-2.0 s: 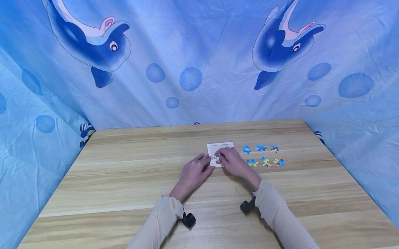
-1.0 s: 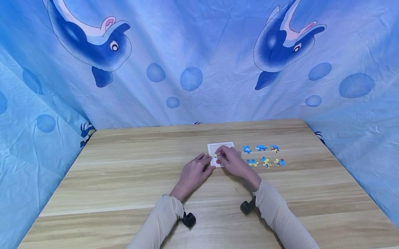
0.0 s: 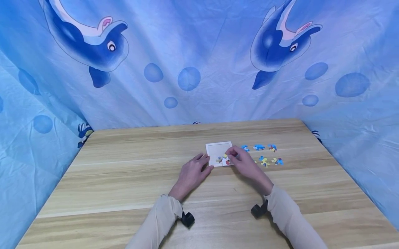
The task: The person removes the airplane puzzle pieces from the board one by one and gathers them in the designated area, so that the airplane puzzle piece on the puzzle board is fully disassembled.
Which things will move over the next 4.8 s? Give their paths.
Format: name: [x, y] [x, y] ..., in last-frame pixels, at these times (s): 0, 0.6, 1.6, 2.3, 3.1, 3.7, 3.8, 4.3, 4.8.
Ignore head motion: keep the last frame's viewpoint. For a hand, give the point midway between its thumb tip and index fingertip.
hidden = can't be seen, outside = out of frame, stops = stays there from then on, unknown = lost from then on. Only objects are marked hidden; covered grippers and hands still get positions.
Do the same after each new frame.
white and red corner puzzle piece: [226, 160] [239, 166] [252, 174] [256, 178] stops
right hand: [224, 156] [236, 160] [251, 170] [255, 174] [255, 173] [255, 172] [256, 171] [254, 166] [245, 163]

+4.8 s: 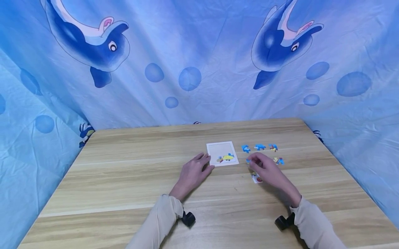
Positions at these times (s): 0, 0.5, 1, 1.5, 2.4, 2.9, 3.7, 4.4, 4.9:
yellow and white edge puzzle piece: [222, 160] [222, 160] [222, 160] [222, 160] [222, 160] [222, 160] [221, 159] [223, 159] [232, 160]
right hand: [246, 163] [237, 160] [229, 159] [222, 160] [217, 161] [218, 160] [219, 159] [222, 156] [232, 157]

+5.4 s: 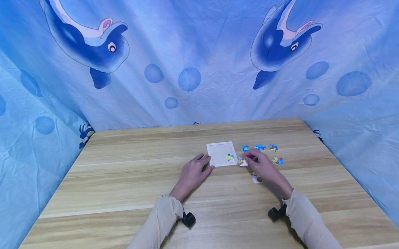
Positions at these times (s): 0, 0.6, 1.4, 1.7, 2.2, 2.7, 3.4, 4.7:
yellow and white edge puzzle piece: [243, 162] [252, 165] [262, 169] [265, 170] [269, 175] stops
right hand: [241, 159] [250, 162] [261, 166] [265, 168] [268, 171] [268, 174] stops

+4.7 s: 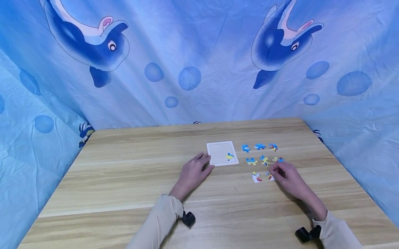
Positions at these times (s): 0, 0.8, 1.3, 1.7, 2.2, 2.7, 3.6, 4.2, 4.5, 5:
right hand: [269, 174] [268, 166] [259, 163] [251, 161] [239, 159] [231, 158] [226, 157] stops

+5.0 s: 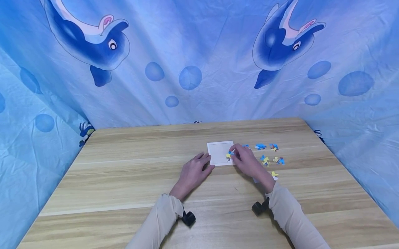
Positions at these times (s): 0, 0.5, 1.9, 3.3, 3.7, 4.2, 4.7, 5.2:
blue, yellow and white corner puzzle piece: [230, 156] [233, 156] [254, 161] [274, 166] [279, 169] [284, 171] [286, 174] [286, 175]
right hand: [228, 154] [231, 153] [254, 158] [275, 163] [279, 165] [286, 167] [287, 170] [286, 172]

